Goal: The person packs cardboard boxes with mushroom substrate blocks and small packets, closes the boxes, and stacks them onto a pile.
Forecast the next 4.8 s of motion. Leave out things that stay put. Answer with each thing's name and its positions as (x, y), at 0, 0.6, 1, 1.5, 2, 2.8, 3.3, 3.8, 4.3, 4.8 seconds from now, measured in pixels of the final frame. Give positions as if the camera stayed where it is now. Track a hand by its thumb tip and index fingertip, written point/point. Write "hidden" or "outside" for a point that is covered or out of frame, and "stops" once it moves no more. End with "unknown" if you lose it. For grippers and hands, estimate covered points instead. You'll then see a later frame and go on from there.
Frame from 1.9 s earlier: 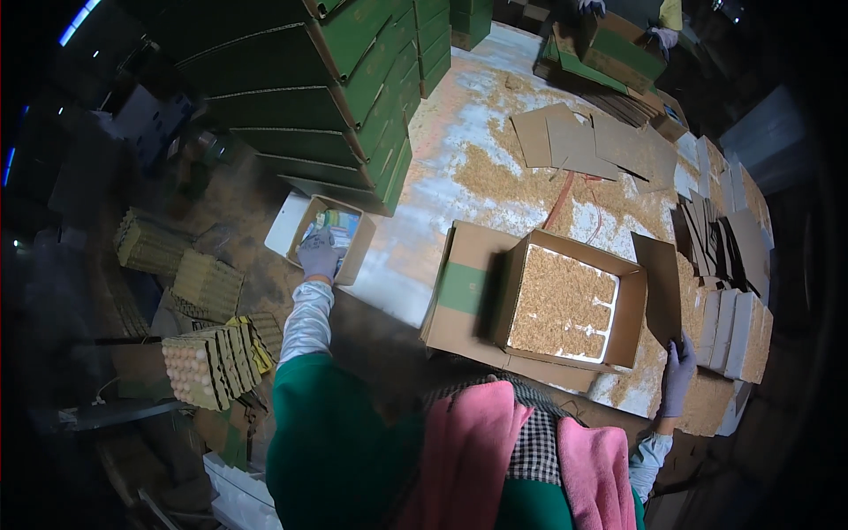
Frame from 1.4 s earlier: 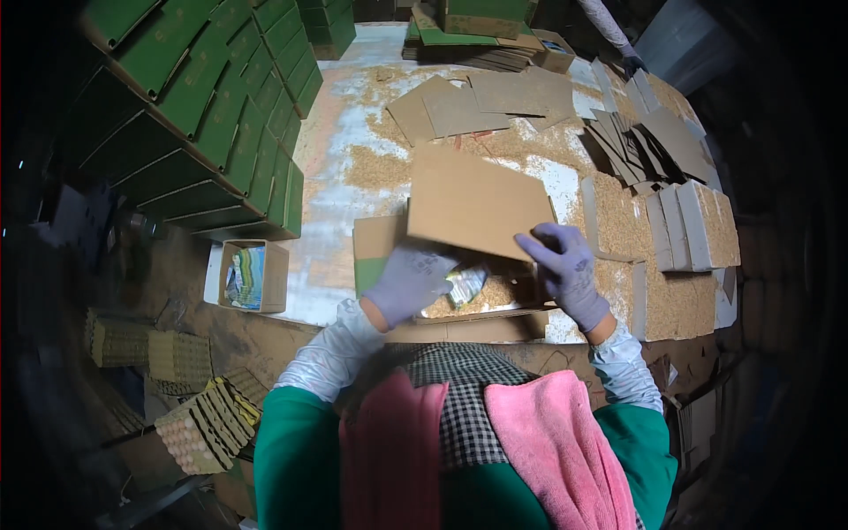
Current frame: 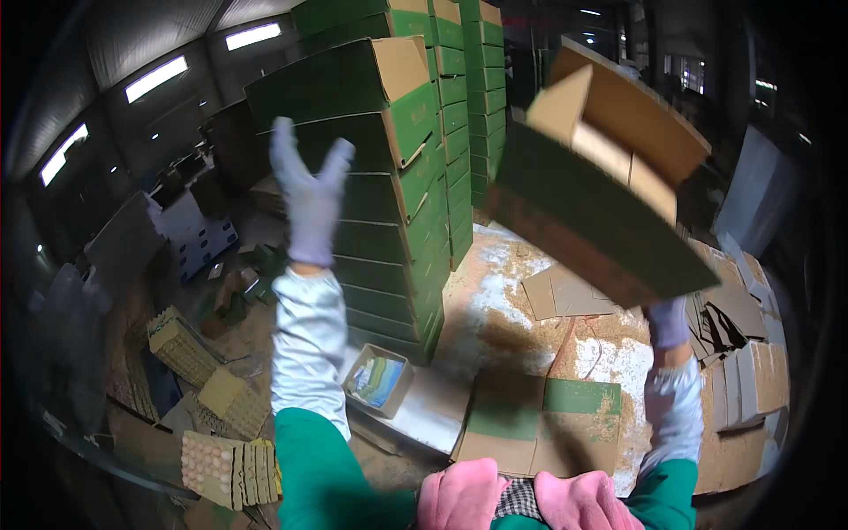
green and brown cardboard box: (600, 183) (305, 66) (377, 50) (377, 50) hidden hidden hidden hidden hidden hidden
green and brown cardboard box: (543, 424) (543, 424) (543, 424) (551, 422) (617, 401) (597, 427) (575, 411) (573, 413) (570, 412) (570, 394)
white foam tray of substrate: (684, 390) (684, 390) (684, 390) (684, 390) (684, 390) (684, 390) (684, 390) (666, 392) (681, 409) (644, 406)
left hand: (372, 170)/(322, 142) (248, 133)/(258, 133) (299, 204)/(272, 182) (470, 471)/(456, 438) (537, 378)/(531, 364) (562, 422)/(570, 393) (491, 378)/(491, 355) (505, 396)/(503, 364) (502, 393)/(500, 363) (563, 365)/(558, 350)
right hand: (641, 266)/(644, 239) (362, 58)/(381, 35) (531, 246)/(537, 214) (577, 488)/(615, 456) (652, 363)/(649, 349) (617, 413)/(630, 397) (499, 438)/(508, 422) (651, 423)/(662, 415) (681, 432)/(676, 430) (678, 409)/(688, 390)

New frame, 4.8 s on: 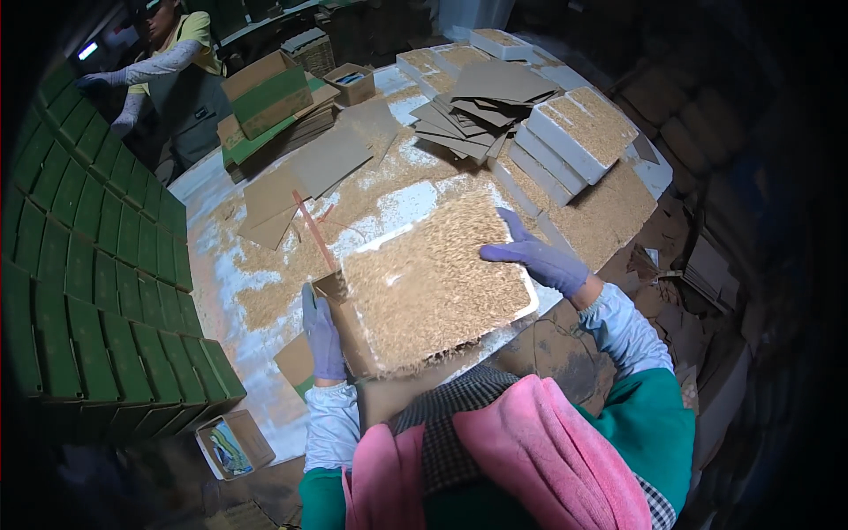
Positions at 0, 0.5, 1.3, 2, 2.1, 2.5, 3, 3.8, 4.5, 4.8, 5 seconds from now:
green and brown cardboard box: (351, 325) (388, 307) (395, 311) (395, 311) (395, 311) (395, 311) (395, 311) (395, 311) (395, 311) (395, 311) (384, 309)
white foam tray of substrate: (437, 282) (392, 307) (400, 312) (400, 312) (400, 312) (400, 312) (400, 312) (400, 312) hidden hidden hidden
cardboard sheet: hidden hidden (440, 132) (414, 181) (414, 180) (413, 182) (410, 184) (350, 252) (389, 321) (398, 315) (393, 309)
small colorful packet: hidden hidden hidden hidden hidden hidden (226, 458) (410, 317) hidden hidden hidden
left hand: (320, 302)/(306, 287) (315, 333)/(296, 319) (242, 458)/(230, 457) (250, 446)/(223, 425) (250, 449)/(226, 428) (232, 454)/(216, 437) (230, 455)/(224, 450) (383, 308)/(377, 299) (215, 462)/(215, 470) (295, 368)/(282, 351) (376, 333)/(340, 322)
right hand: (486, 256)/(487, 214) (422, 272)/(421, 256) (500, 164)/(493, 146) (479, 225)/(473, 205) (478, 226)/(473, 206) (477, 235)/(472, 214) (478, 236)/(471, 218) (451, 260)/(437, 255) (446, 314)/(447, 311) (416, 326)/(412, 312) (437, 275)/(435, 262)

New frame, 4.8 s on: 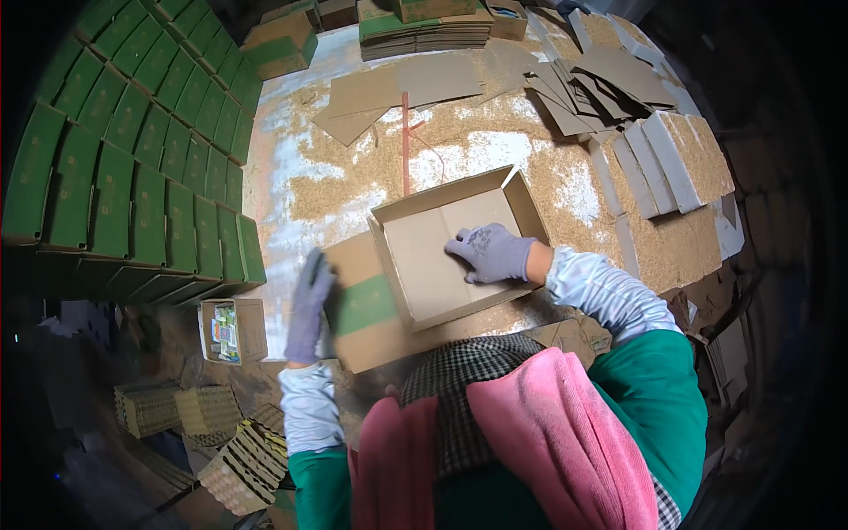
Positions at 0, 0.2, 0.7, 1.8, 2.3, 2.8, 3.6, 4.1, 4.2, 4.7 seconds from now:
green and brown cardboard box: (457, 248) (440, 243) (405, 229) hidden hidden hidden hidden hidden hidden hidden
green and brown cardboard box: (363, 302) (363, 302) (363, 302) (363, 302) (363, 302) (363, 302) (363, 302) (427, 278) (436, 276) (440, 269)
cardboard sheet: (450, 254) (449, 246) (409, 223) hidden hidden hidden hidden hidden hidden hidden
small cardboard box of packets: (232, 330) (232, 330) (232, 330) (232, 330) (232, 330) (232, 330) (232, 330) (237, 329) (244, 317) (293, 233)
stack of green cardboard boxes: (139, 232) (139, 232) (139, 232) (139, 232) (146, 225) (113, 228) (76, 231) (118, 236) stops
left hand: (326, 274)/(318, 252) (423, 265)/(387, 241) (365, 252)/(340, 220) unknown
right hand: (465, 272)/(466, 256) (506, 229)/(507, 215) (481, 200)/(467, 177) unknown

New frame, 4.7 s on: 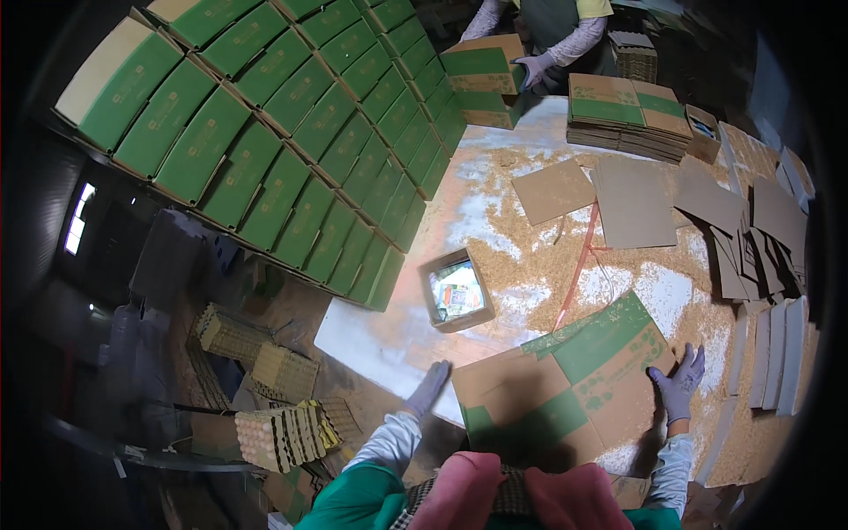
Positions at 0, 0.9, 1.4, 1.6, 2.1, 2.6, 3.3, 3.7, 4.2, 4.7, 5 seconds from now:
green and brown cardboard box: (567, 384) (619, 387) (666, 403) (652, 404) (649, 425) (643, 389) (635, 388) (610, 379) (651, 398) stops
white foam tray of substrate: hidden hidden hidden hidden hidden hidden hidden (692, 407) (644, 399) stops
left hand: (438, 375)/(446, 363) (524, 444)/(532, 408) (608, 379)/(624, 335) (605, 438)/(640, 402) (624, 399)/(636, 374) (520, 343)/(526, 330) (569, 360)/(571, 318) (607, 348)/(607, 316) (504, 311)/(491, 287) (473, 337)/(464, 330) (467, 319)/(468, 320)
right hand: (659, 368)/(691, 348) (658, 456)/(694, 434) (715, 350)/(731, 328) (667, 378)/(729, 342) (663, 415)/(692, 384) (589, 428)/(612, 389) unknown

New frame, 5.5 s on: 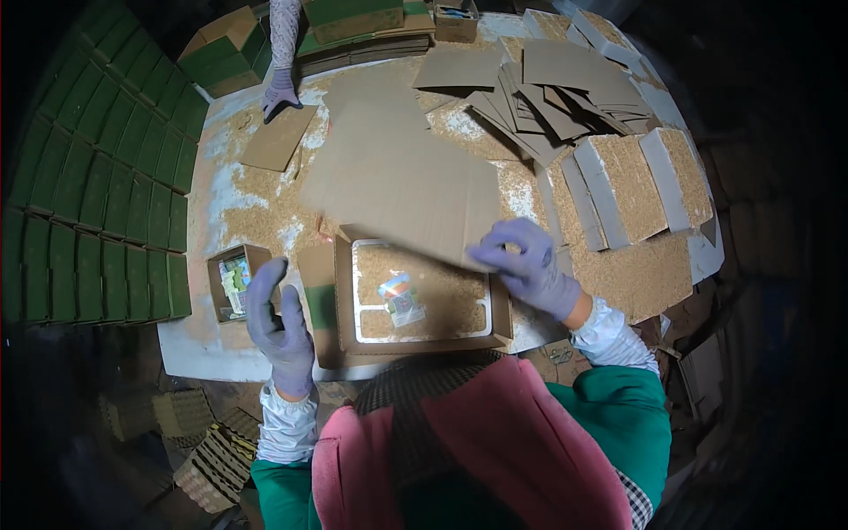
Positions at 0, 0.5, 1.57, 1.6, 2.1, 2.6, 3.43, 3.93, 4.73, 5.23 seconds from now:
green and brown cardboard box: (421, 291) (421, 291) (219, 365) (217, 359) (206, 354) stops
green and brown cardboard box: (318, 298) (318, 298) (318, 298) (318, 298) (390, 298) (456, 294) (463, 312) (421, 287) (415, 286) (382, 273)
white foam tray of substrate: (621, 188) (621, 188) (621, 188) (621, 188) (621, 188) (621, 188) (621, 188) (621, 188) (624, 224) (495, 256)
cardboard sheet: (401, 192) (425, 289) (213, 371) (211, 366) (200, 363) stops
left hand: (297, 288)/(289, 272) (382, 314)/(382, 292) (246, 419)/(244, 408) (257, 414)/(255, 406) (369, 361)/(342, 324) (345, 309)/(329, 269) (412, 298)/(413, 270) (308, 293)/(310, 274) (337, 288)/(313, 260) (367, 256)/(352, 228)
right hand: (494, 259)/(480, 250) (454, 311)/(454, 293) (250, 361)/(259, 328) (242, 357)/(249, 325) (478, 338)/(523, 293) (496, 216)/(491, 201) (472, 279)/(490, 237) (363, 352)/(360, 299) (644, 255)/(647, 255) (571, 256)/(581, 216)

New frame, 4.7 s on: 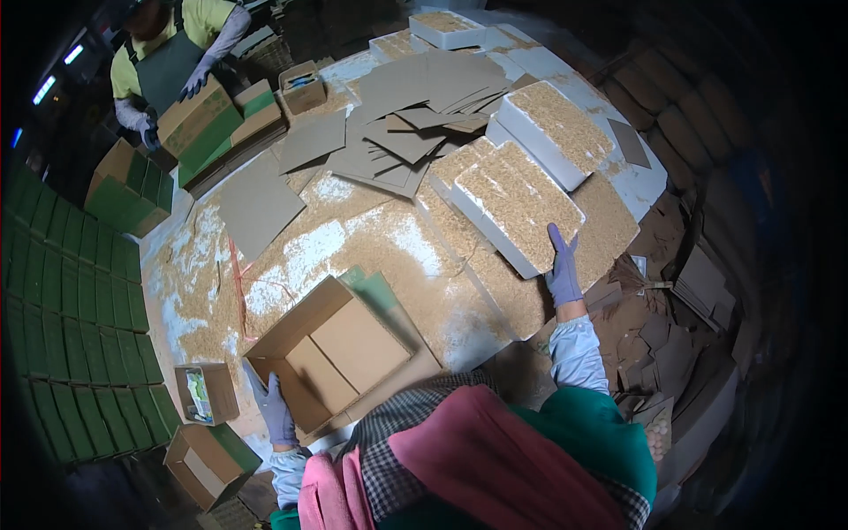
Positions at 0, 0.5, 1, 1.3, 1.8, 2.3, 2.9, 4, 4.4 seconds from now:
green and brown cardboard box: (327, 358) (294, 357) (330, 351) (330, 351) (330, 351) (330, 351) (324, 351) (205, 488) (193, 477)
white foam tray of substrate: (517, 205) (358, 316) (353, 341) (344, 349) (344, 349) (344, 349) hidden hidden hidden
cardboard sheet: hidden hidden hidden hidden (380, 143) (289, 374) (309, 376) (204, 499) (187, 492)
small colorful packet: hidden hidden (197, 386) (207, 391) (271, 346) hidden hidden hidden hidden
left hand: (272, 380)/(246, 363) (279, 347)/(261, 328) (211, 383)/(209, 387) (220, 402)/(210, 407) (280, 376)/(271, 374) (292, 388)/(278, 374) (285, 392)/(249, 368) (235, 522)/(234, 512) (242, 527)/(245, 520)
right hand: (550, 225)/(560, 221) (418, 289)/(430, 238) (398, 315)/(399, 275) (360, 289)/(371, 284) (412, 160)/(403, 147) (366, 317)/(363, 317) (393, 322)/(382, 296) (213, 480)/(207, 443) (251, 454)/(246, 422)

